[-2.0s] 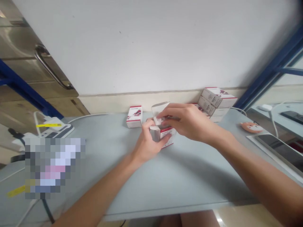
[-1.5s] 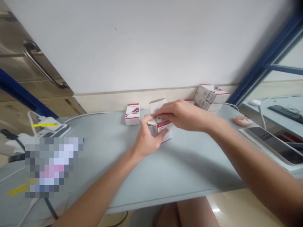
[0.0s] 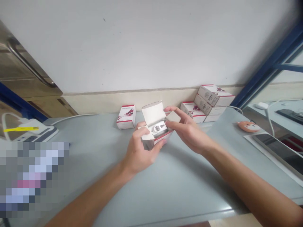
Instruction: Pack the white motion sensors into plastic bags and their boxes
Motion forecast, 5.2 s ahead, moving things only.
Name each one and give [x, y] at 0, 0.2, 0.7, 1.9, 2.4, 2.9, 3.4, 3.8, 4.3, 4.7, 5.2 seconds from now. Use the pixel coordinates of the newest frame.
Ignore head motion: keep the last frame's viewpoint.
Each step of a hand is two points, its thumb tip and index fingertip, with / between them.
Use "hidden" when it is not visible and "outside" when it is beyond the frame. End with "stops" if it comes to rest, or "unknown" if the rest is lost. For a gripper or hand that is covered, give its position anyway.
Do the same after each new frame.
red and white sensor box: [158, 134] [160, 133] [163, 135] [161, 133] [160, 132] [161, 131] [160, 132] [150, 127] [150, 122] [142, 122] [138, 114]
left hand: [162, 141]/[151, 135] [161, 140]/[151, 131] [161, 139]/[155, 115] [157, 136]/[151, 121] [156, 135]/[151, 124] [156, 134]/[154, 121] [155, 132]/[153, 120] [146, 124]/[140, 113] [134, 122]/[135, 114] [134, 122]/[134, 114] [131, 117]/[135, 114]
right hand: [166, 123]/[165, 113] [168, 119]/[165, 113] [168, 117]/[164, 116] [166, 123]/[162, 120] [165, 123]/[161, 121] [161, 128]/[156, 121] [161, 129]/[155, 117] [157, 139]/[159, 110] [159, 133]/[157, 122] [149, 134]/[144, 127] [139, 123]/[134, 122]

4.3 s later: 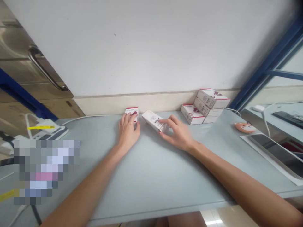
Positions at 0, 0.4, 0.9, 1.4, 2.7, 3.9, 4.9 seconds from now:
red and white sensor box: [154, 121] [146, 122] [142, 115] [147, 114] stops
red and white sensor box: [192, 114] [192, 114] [192, 114] [188, 111] [165, 132] [165, 136] [156, 129]
left hand: [138, 122]/[139, 115] [137, 122]/[138, 115] [135, 118]/[139, 115] [140, 125]/[143, 119] [169, 141]/[161, 125] [165, 139]/[151, 127] [157, 133]/[157, 128]
right hand: [161, 132]/[159, 122] [152, 133]/[147, 127] [143, 123]/[138, 123] [187, 114]/[186, 107] [172, 122]/[170, 125] [171, 128]/[168, 125] [167, 131]/[162, 122]

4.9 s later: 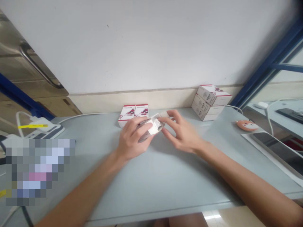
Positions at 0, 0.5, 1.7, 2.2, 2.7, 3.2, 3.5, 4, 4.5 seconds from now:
red and white sensor box: [150, 128] [149, 125] [149, 128] [148, 125] [151, 126] [156, 130] [156, 129] [160, 123] [161, 106]
white motion sensor: hidden hidden hidden hidden hidden hidden hidden [176, 112] [193, 111]
clear plastic bag: hidden hidden hidden hidden hidden hidden hidden [178, 109] [197, 108]
white mounting plate: hidden hidden hidden [173, 116] [177, 123] stops
left hand: [153, 132]/[152, 127] [151, 130]/[150, 123] [152, 130]/[155, 125] [151, 128]/[149, 120] [152, 130]/[153, 123] [156, 134]/[165, 132] [159, 133]/[156, 117] [159, 131]/[155, 118] [160, 112]/[155, 96]
right hand: [164, 130]/[158, 120] [171, 117]/[172, 118] [163, 129]/[158, 123] [173, 117]/[177, 118] [175, 114]/[173, 117] [164, 124]/[162, 124] [166, 121]/[164, 123] [184, 102]/[184, 106] [211, 95]/[208, 102]

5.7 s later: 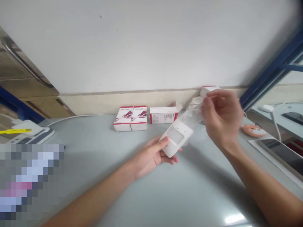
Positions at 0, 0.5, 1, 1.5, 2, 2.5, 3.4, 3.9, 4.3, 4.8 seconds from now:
white motion sensor: [175, 138] [160, 140] [161, 144] [165, 150] [168, 159] [170, 159] [169, 157] [169, 156] [169, 154] [168, 151]
clear plastic bag: [190, 115] [192, 109] [201, 126] stops
left hand: [168, 137]/[176, 141] [157, 133]/[167, 135] [155, 139]/[169, 140] [160, 143]/[171, 154] [163, 148]/[174, 164] [163, 148]/[177, 163] [162, 150]/[177, 156] [163, 150]/[180, 158] [163, 150]/[180, 158] [161, 147]/[175, 151]
right hand: [208, 98]/[208, 99] [197, 115]/[192, 113] [175, 123]/[170, 133] [208, 94]/[198, 100] [249, 79]/[229, 91] [241, 81]/[227, 90] [212, 97]/[220, 87] [210, 98]/[216, 88] [211, 98]/[217, 89] [203, 109]/[212, 98]

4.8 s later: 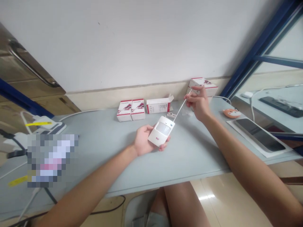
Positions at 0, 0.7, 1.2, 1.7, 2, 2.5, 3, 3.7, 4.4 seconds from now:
white motion sensor: [161, 132] [157, 129] [153, 125] [153, 125] [153, 125] [154, 124] [154, 125] [157, 127] [160, 129]
clear plastic bag: [187, 112] [187, 112] [187, 112] [187, 112] [187, 112] [185, 104] [183, 96] [179, 109] [172, 114]
left hand: [155, 128]/[166, 131] [152, 126]/[164, 126] [148, 124]/[159, 122] [149, 121]/[159, 121] [149, 121]/[159, 121] [150, 119]/[160, 121] [151, 119]/[160, 122] [154, 120]/[164, 124] [156, 121]/[165, 128]
right hand: [187, 98]/[195, 89] [170, 102]/[175, 106] [160, 115]/[159, 114] [159, 118]/[157, 114] [158, 117]/[158, 115] [172, 112]/[173, 105] [189, 96]/[187, 96] [185, 98]/[185, 99] [176, 102]/[175, 105]

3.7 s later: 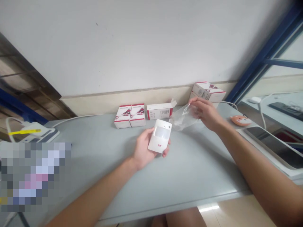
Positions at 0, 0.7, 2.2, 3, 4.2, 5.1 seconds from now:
white motion sensor: [160, 137] [163, 140] [157, 132] [160, 129] [156, 128] [148, 123]
clear plastic bag: [185, 116] [176, 122] [161, 115] [163, 121] [155, 125] [150, 123]
left hand: [156, 128]/[167, 133] [158, 130]/[169, 139] [157, 125]/[158, 124] [156, 128]/[158, 118] [160, 128]/[157, 127] [145, 116]/[147, 114]
right hand: [191, 104]/[191, 105] [181, 109]/[179, 111] [162, 128]/[170, 112] [158, 141]/[155, 126] [161, 141]/[159, 138] [163, 122]/[166, 125]

